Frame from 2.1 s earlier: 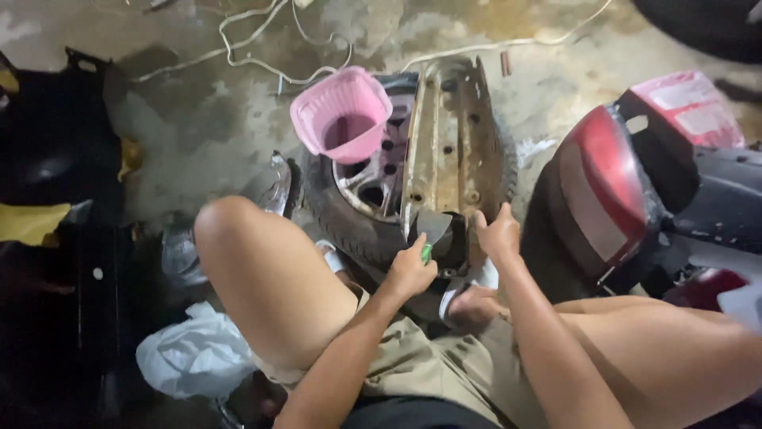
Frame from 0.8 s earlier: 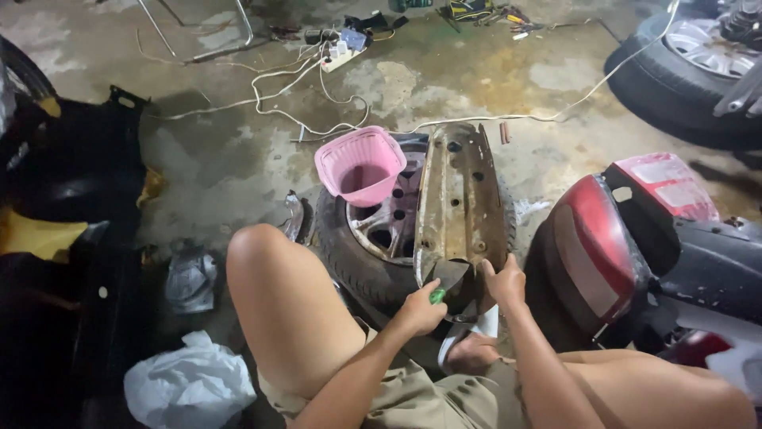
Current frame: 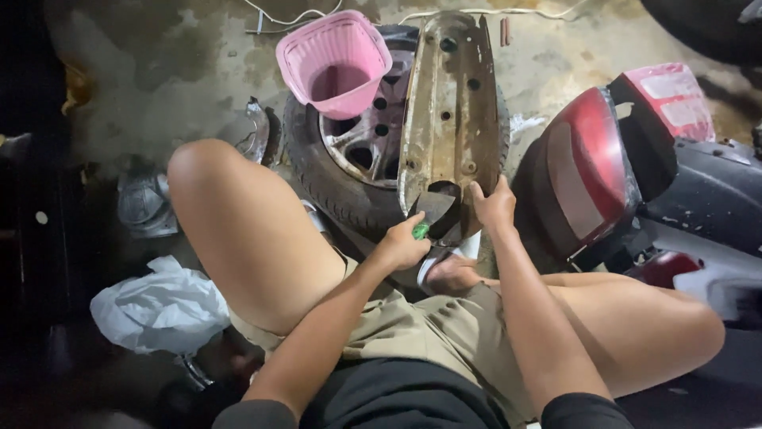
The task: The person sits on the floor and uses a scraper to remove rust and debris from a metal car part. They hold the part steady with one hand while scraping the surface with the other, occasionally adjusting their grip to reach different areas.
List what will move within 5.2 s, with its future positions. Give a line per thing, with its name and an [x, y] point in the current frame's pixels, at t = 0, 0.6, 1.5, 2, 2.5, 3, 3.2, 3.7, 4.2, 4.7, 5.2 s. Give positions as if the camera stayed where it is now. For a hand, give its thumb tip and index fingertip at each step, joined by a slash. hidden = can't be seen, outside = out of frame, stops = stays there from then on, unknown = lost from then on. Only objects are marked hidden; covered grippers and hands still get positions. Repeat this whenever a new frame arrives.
green-handled metal scraper: [427, 219] [430, 222] [428, 221] [427, 217] [426, 225] [428, 227] [425, 228] [426, 212] [417, 202] [408, 212] [408, 210]
left hand: [427, 243]/[423, 216] [427, 245]/[424, 216] [426, 249]/[423, 217] [425, 246]/[422, 211] [422, 255]/[422, 219] [417, 256]/[424, 220] [420, 257]/[423, 220] [425, 242]/[424, 209] [417, 222]/[412, 194] [401, 231]/[403, 209] [404, 229]/[403, 209]

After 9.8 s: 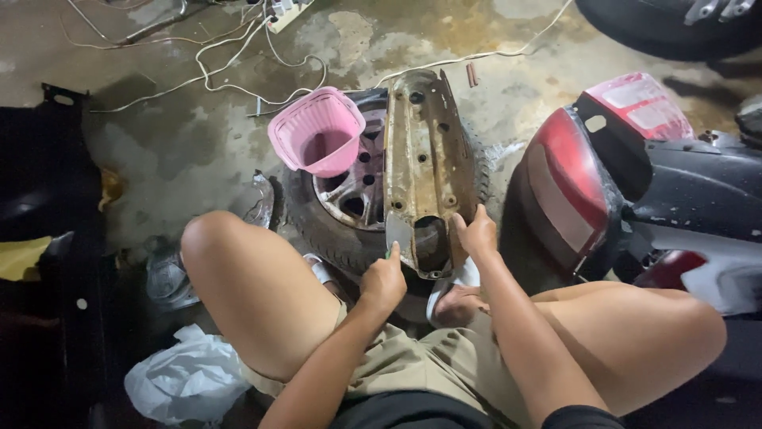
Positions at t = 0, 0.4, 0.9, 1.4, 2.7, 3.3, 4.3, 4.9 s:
green-handled metal scraper: [396, 242] [398, 238] [395, 241] [396, 244] [399, 217] [395, 216] [411, 214] [399, 185]
left hand: [394, 272]/[393, 245] [394, 269]/[394, 242] [394, 271]/[394, 244] [392, 278]/[393, 248] [394, 233]/[400, 225] [382, 231]/[397, 219] [409, 229]/[413, 215] [398, 205]/[388, 169]
right hand: [454, 213]/[477, 208] [456, 213]/[481, 206] [457, 213]/[479, 208] [457, 211]/[481, 205] [454, 214]/[479, 205] [456, 211]/[480, 204] [457, 213]/[482, 206] [476, 190]/[481, 193]

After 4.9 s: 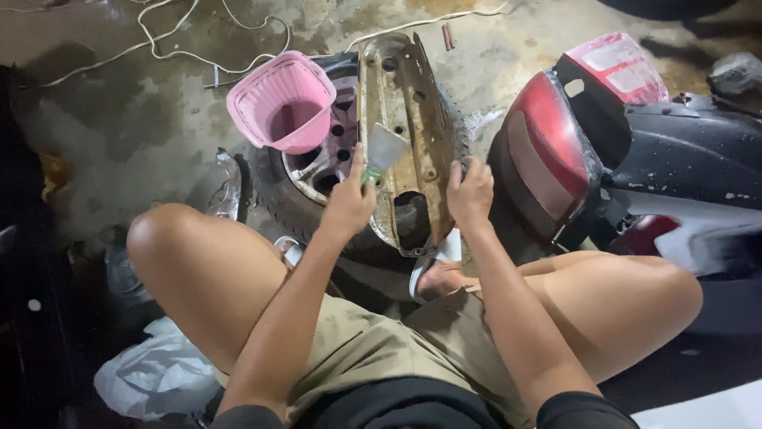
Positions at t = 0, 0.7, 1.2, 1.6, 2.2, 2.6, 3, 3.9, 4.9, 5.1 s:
green-handled metal scraper: [377, 162] [462, 173] [466, 224] [461, 231] [463, 225] [459, 222] [459, 218] [457, 216] stops
left hand: [377, 183]/[364, 144] [398, 191]/[378, 150] [420, 246]/[405, 188] [423, 253]/[400, 194] [427, 253]/[401, 195] [428, 253]/[401, 194] stops
right hand: [458, 164]/[463, 167] [463, 177]/[465, 181] [470, 244]/[467, 224] [466, 245]/[462, 229] [467, 243]/[464, 228] [462, 238]/[459, 225] [463, 241]/[460, 225] [462, 235]/[459, 219] [464, 230]/[460, 218] [461, 226]/[458, 214]

